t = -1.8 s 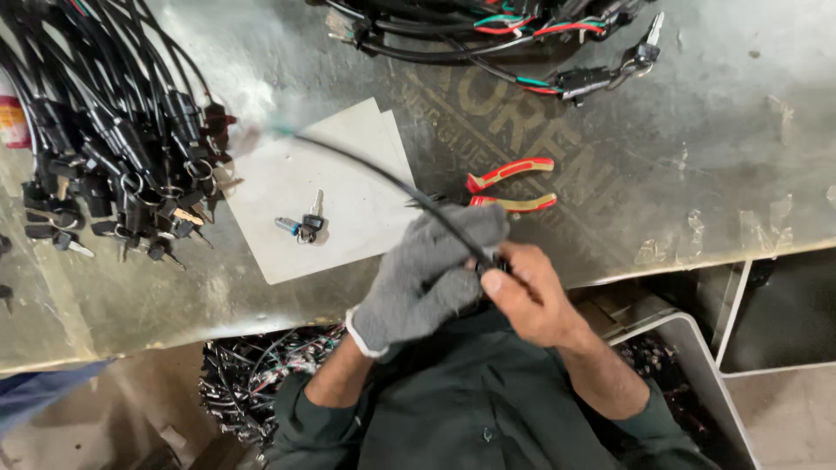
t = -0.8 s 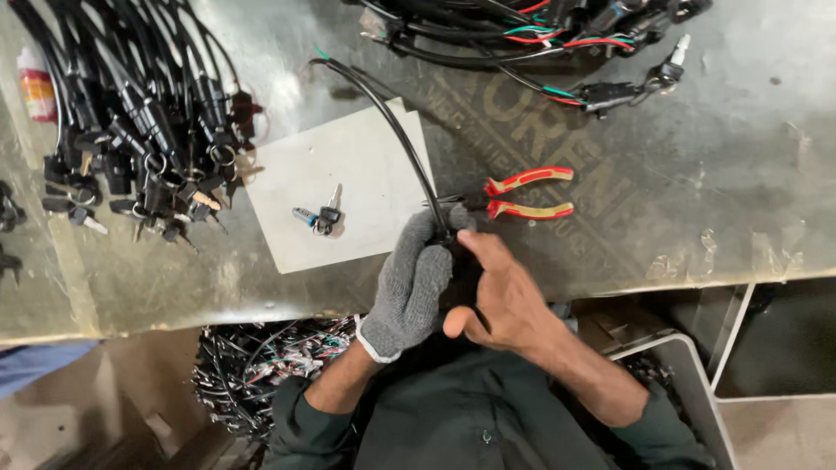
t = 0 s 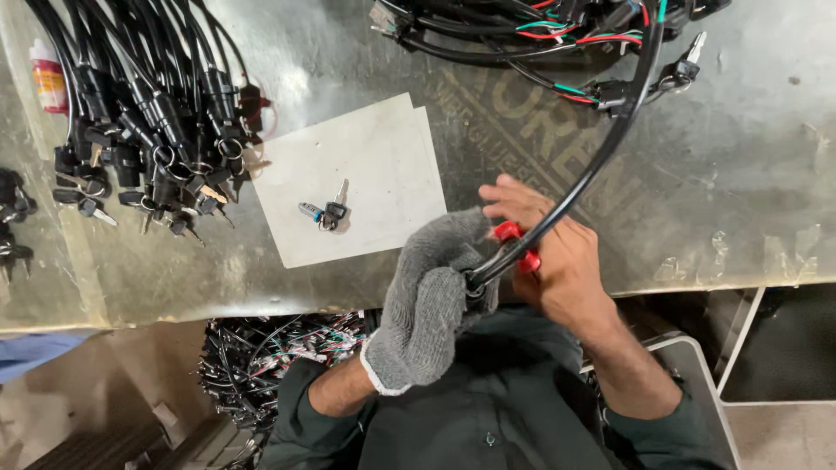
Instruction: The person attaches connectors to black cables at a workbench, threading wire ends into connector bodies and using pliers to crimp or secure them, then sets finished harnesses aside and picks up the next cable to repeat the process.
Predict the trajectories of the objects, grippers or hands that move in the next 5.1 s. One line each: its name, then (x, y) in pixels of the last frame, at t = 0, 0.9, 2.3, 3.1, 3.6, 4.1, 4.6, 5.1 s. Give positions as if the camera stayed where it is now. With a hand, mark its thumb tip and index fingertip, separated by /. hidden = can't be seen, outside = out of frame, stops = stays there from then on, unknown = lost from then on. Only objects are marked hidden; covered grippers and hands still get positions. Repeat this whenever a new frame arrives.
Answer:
red and yellow needle-nose pliers: (516, 248) (516, 259) (518, 256) (521, 207) stops
black cable with key switch: (549, 219) (520, 199) (537, 188) (214, 127) hidden hidden hidden hidden
black cable with key switch: hidden hidden hidden hidden (635, 161) (496, 197) (463, 327) (525, 306)
left hand: (444, 292)/(434, 242) (466, 280)/(448, 229) (481, 284)/(462, 205) (280, 202)/(222, 149) (484, 259)/(481, 195) (479, 318)/(484, 306) (421, 249)/(445, 233) (506, 353)/(518, 343)
right hand: (513, 246)/(507, 224) (499, 253)/(519, 243) (491, 249)/(516, 236) (497, 204)/(536, 153) (612, 108)/(610, 120) (510, 240)/(479, 265) (478, 344)/(467, 322) (565, 321)/(535, 301)

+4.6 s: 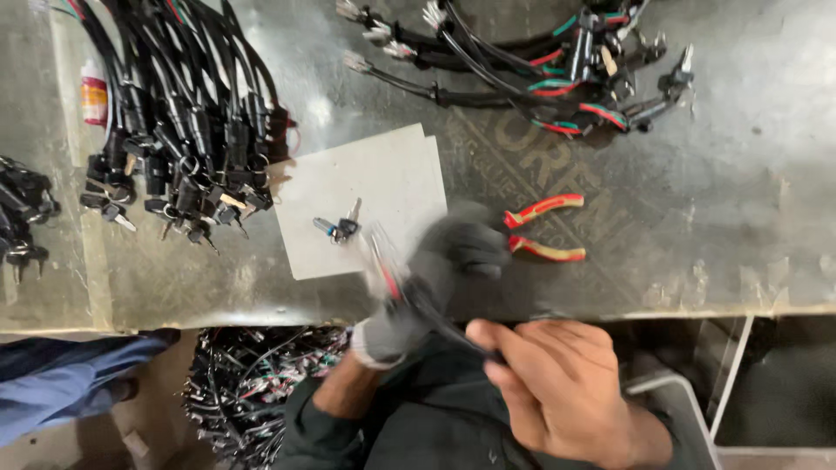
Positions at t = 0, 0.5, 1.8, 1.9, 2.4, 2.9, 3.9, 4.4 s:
red and yellow needle-nose pliers: (525, 231) (525, 231) (525, 231) (525, 231) (525, 231) (525, 231) (521, 237) (508, 270)
black cable with key switch: (464, 339) (523, 318) (394, 279) (397, 269) (495, 209) (436, 244) (451, 193) (538, 237)
left hand: (427, 263)/(449, 250) (504, 365)/(515, 357) (477, 300)/(445, 226) (481, 299)/(459, 218) (501, 293)/(470, 219) (494, 314)/(500, 290) (440, 268)/(448, 244) (453, 322)/(459, 269)
right hand: (477, 357)/(467, 334) (560, 327)/(532, 311) (507, 289)/(493, 254) (515, 291)/(494, 253) (513, 269)/(500, 250) (498, 305)/(478, 281) (502, 265)/(529, 218) (500, 285)/(499, 254)

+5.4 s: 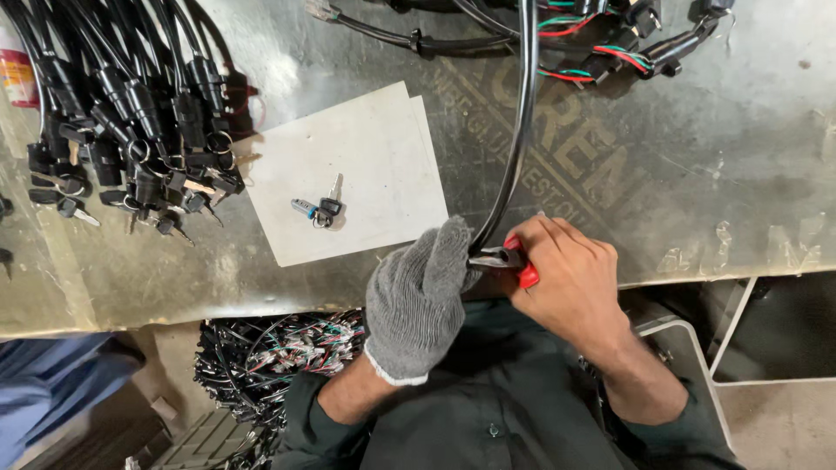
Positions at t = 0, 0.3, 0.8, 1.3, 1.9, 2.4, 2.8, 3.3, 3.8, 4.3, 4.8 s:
red and yellow needle-nose pliers: (520, 260) (515, 264) (529, 265) (515, 233) (542, 165) stops
black cable with key switch: (508, 183) (521, 184) (557, 244) (529, 183) hidden hidden hidden hidden hidden hidden hidden
black cable with key switch: (577, 47) (577, 47) (577, 47) (577, 47) (642, 42) (557, 240) (442, 270) (587, 344) (477, 153) (401, 258) (415, 216)
left hand: (458, 275)/(457, 225) (453, 274)/(461, 223) (489, 326)/(505, 245) (458, 267)/(437, 202) (459, 241)/(436, 180) (499, 278)/(501, 240) (444, 289)/(448, 256) (535, 356)/(549, 343) (431, 231)/(467, 214) (469, 276)/(456, 238) (485, 267)/(453, 184)
right hand: (512, 257)/(519, 241) (492, 276)/(509, 248) (460, 252)/(501, 237) (490, 223)/(511, 202) (613, 68)/(621, 85) (616, 297)/(544, 283) (435, 297)/(464, 294) (744, 303)/(605, 353) (564, 214)/(525, 167) (492, 273)/(504, 217) (503, 262)/(495, 223)

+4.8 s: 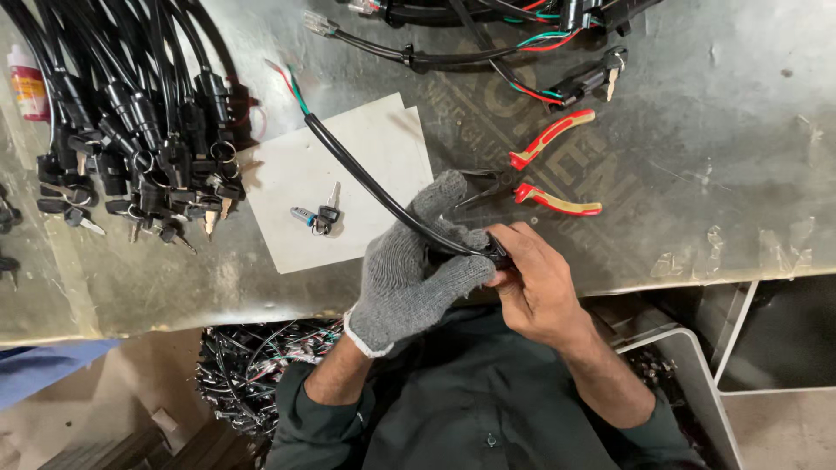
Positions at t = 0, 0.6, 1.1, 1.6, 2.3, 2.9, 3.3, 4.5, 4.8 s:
black cable with key switch: (411, 223) (399, 217) (428, 222) (419, 222) (455, 174) (530, 224) (546, 239) stops
left hand: (481, 273)/(448, 191) (465, 260)/(453, 209) (476, 272)/(488, 231) (490, 294)/(492, 239) (479, 254)/(492, 238) (482, 300)/(488, 236) (454, 289)/(473, 230) (466, 297)/(470, 247) (470, 308)/(473, 248)
right hand: (500, 268)/(491, 230) (485, 261)/(480, 226) (482, 268)/(482, 265) (484, 276)/(471, 257) (487, 271)/(470, 233) (526, 236)/(508, 216) (518, 248)/(515, 242) (495, 267)/(494, 252) (490, 256)/(494, 244)

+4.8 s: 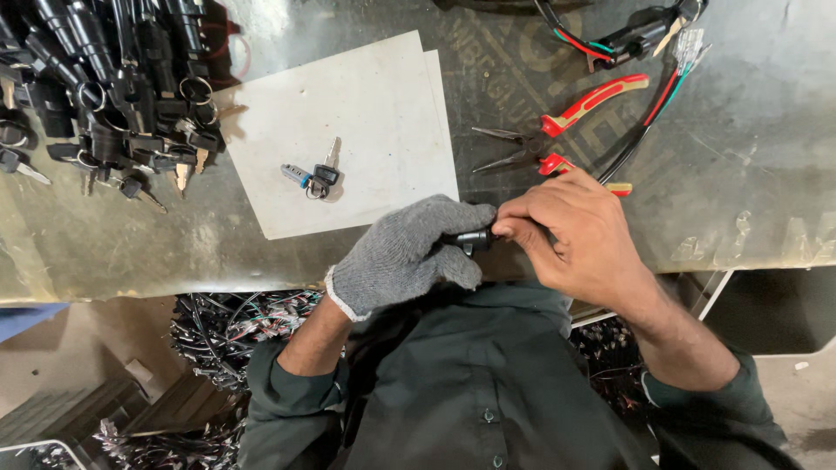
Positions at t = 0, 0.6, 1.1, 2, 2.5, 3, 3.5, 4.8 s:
red and yellow needle-nose pliers: (563, 144) (563, 144) (563, 144) (563, 144) (563, 144) (552, 157) (517, 230) (524, 249)
black cable with key switch: (562, 211) (567, 214) (575, 220) (566, 210) (549, 209) (491, 167) (561, 198) (543, 185)
left hand: (474, 283)/(482, 220) (463, 252)/(478, 208) (464, 260)/(473, 211) (465, 261)/(472, 209) (458, 257)/(463, 220) (416, 246)/(433, 222) (457, 268)/(468, 212) (461, 269)/(461, 213)
right hand: (502, 229)/(508, 217) (525, 229)/(525, 228) (527, 244)/(513, 236) (497, 240)/(500, 218) (489, 239)/(480, 239) (525, 188)/(570, 134) (490, 239)/(499, 211) (488, 239)/(521, 225)

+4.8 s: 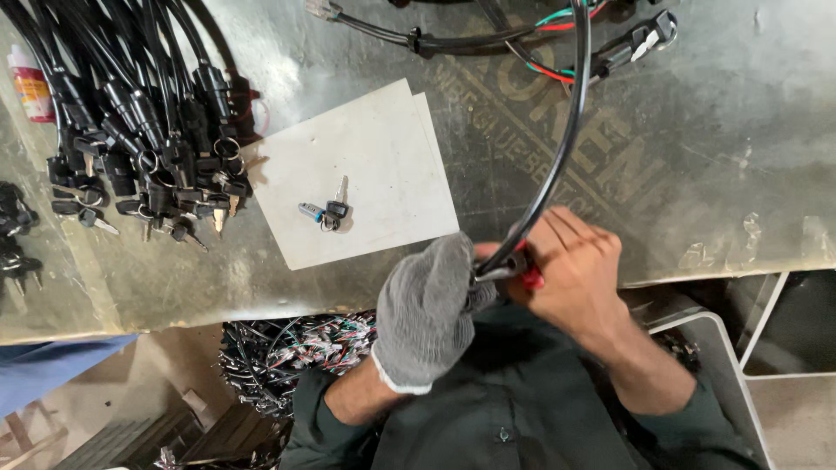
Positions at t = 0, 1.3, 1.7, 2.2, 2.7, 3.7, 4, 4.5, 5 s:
red and yellow needle-nose pliers: (525, 265) (516, 247) (549, 192) stops
black cable with key switch: hidden hidden hidden (628, 142) (540, 329) (643, 332) (555, 230) (413, 231) (395, 247)
left hand: (470, 288)/(460, 234) (461, 276)/(451, 222) (206, 163)/(46, 140) (549, 275)/(540, 223) (501, 249)/(511, 213) (592, 389)/(593, 349) (506, 269)/(539, 295) (476, 246)/(459, 219) (487, 270)/(464, 219)
right hand: (496, 258)/(524, 243) (496, 235)/(515, 216) (534, 74)/(550, 38) (592, 189)/(547, 189) (522, 362)/(500, 333) outside/(821, 377) outside/(692, 88) (506, 245)/(511, 210) (511, 254)/(504, 227)

